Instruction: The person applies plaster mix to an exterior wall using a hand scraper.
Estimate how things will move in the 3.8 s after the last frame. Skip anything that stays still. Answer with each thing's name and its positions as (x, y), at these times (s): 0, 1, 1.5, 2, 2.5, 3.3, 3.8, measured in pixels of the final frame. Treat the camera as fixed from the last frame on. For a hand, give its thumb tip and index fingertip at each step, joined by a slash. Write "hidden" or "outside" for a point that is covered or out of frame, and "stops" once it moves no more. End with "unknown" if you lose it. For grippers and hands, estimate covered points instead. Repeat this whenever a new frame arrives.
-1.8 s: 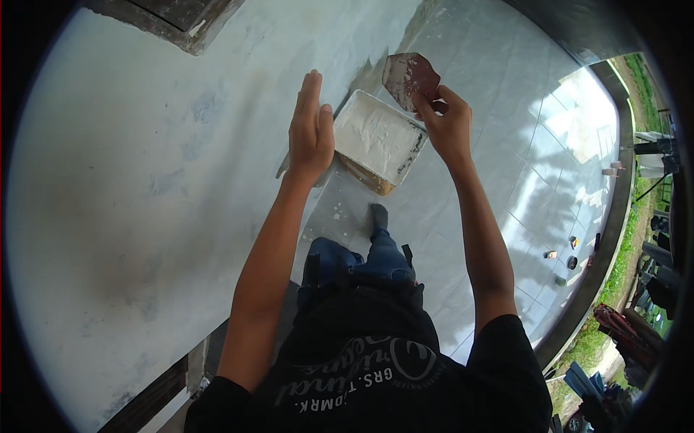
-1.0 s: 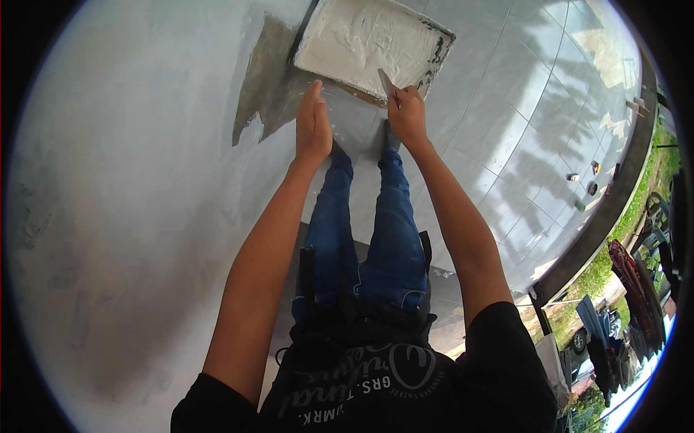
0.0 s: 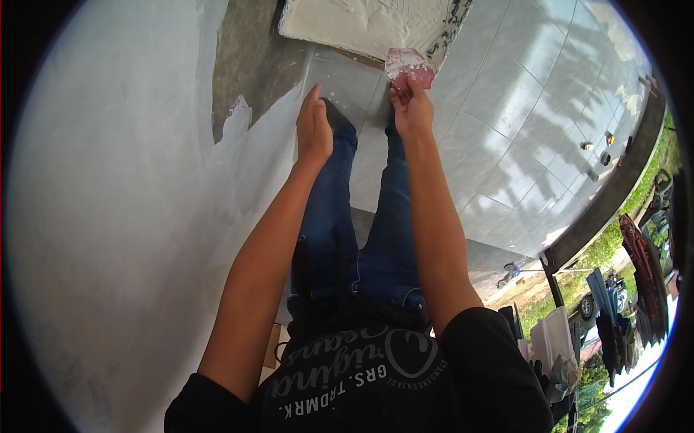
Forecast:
red plastic hand scraper: (409, 68) (432, 79) (391, 54) (398, 51) (367, 34) (363, 28) (378, 36)
right hand: (410, 76)/(406, 76) (444, 82)/(440, 77) (406, 54)/(406, 52) (416, 52)/(415, 51) (379, 37)/(374, 33) (375, 31)/(370, 26) (379, 34)/(389, 32)

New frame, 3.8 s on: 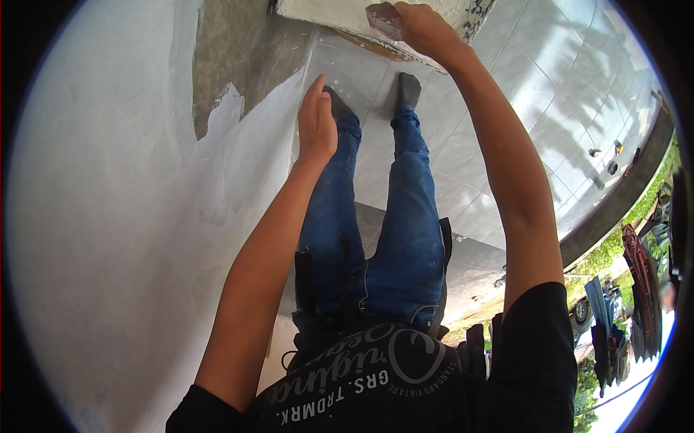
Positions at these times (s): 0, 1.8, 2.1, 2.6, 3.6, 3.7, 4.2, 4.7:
red plastic hand scraper: (385, 19) (391, 8) outside hidden hidden hidden hidden hidden
left hand: (321, 94)/(322, 76) (321, 103)/(320, 83) (306, 101)/(301, 72) (195, 86)/outside unknown
right hand: (387, 17)/(397, 16) (403, 4)/(397, 5) outside unknown

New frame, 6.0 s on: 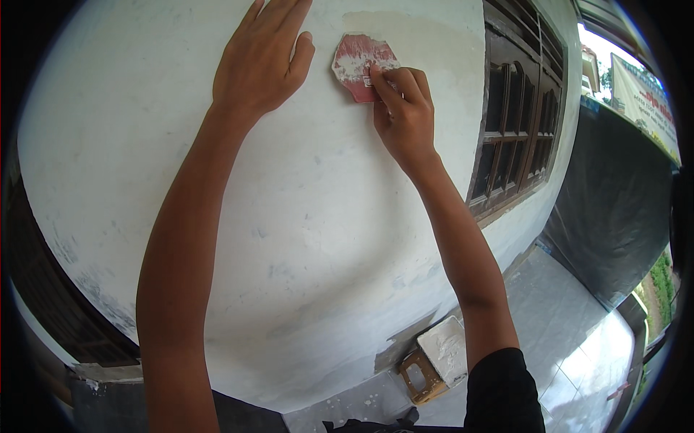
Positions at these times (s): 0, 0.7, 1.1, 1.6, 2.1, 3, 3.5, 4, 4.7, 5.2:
red plastic hand scraper: (363, 66) (376, 42) (364, 55) (371, 64) (356, 88) (364, 107) (357, 54) (371, 52) (375, 71) (363, 75)
right hand: (381, 95)/(371, 70) (391, 65)/(384, 44) (381, 79)/(371, 59) (388, 92)/(380, 69) (373, 113)/(363, 93) (381, 130)/(372, 105) (375, 79)/(366, 58) (387, 80)/(377, 59) (394, 100)/(382, 77) (384, 102)/(371, 79)

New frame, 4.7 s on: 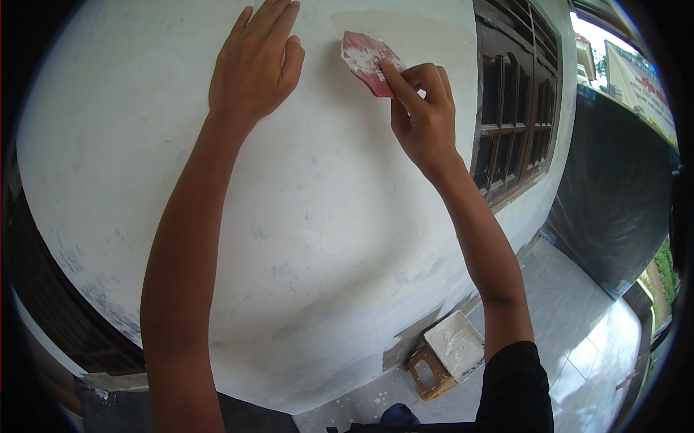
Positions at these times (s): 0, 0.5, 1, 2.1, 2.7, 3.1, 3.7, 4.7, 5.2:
red plastic hand scraper: (371, 63) (359, 68) (356, 35) (355, 78) (356, 78) (398, 51) (368, 46) (366, 44) (361, 75)
right hand: (393, 92)/(380, 68) (383, 95)/(367, 71) (381, 62)/(366, 38) (377, 103)/(365, 79) (377, 101)/(364, 80) (405, 80)/(400, 61) (386, 70)/(379, 49) (371, 77)/(373, 53) (368, 110)/(369, 93)

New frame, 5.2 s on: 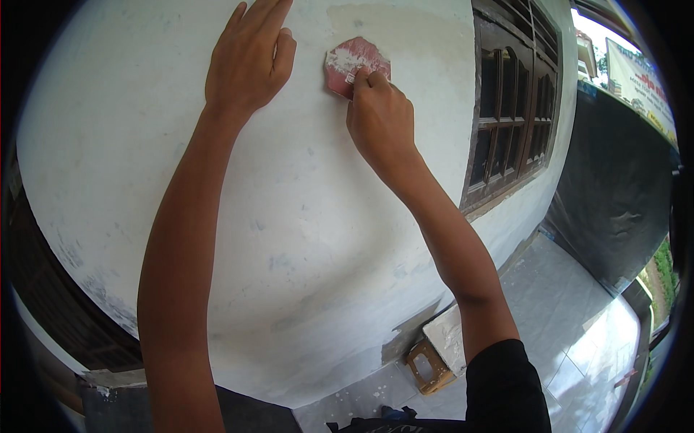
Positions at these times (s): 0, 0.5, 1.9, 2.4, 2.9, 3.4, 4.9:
red plastic hand scraper: (356, 65) (352, 37) (332, 89) (358, 70) (366, 42) (376, 50) (348, 67)
right hand: (364, 100)/(364, 83) (360, 72)/(361, 45) (352, 113)/(345, 84) (371, 100)/(370, 80) (376, 74)/(376, 67) (376, 82)/(371, 81) (360, 97)/(356, 70)

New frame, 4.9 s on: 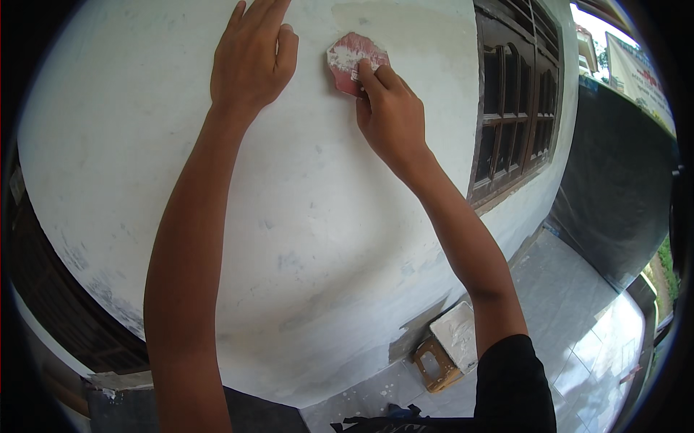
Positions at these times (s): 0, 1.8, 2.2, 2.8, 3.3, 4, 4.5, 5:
red plastic hand scraper: (356, 62) (400, 82) (419, 64) (414, 37) (357, 45) (371, 25) (330, 123) (350, 31)
right hand: (368, 92)/(364, 65) (423, 89)/(417, 65) (439, 80)/(439, 53) (422, 57)/(422, 44) (363, 72)/(359, 56) (370, 62)/(365, 34) (344, 146)/(334, 119) (360, 61)/(352, 36)

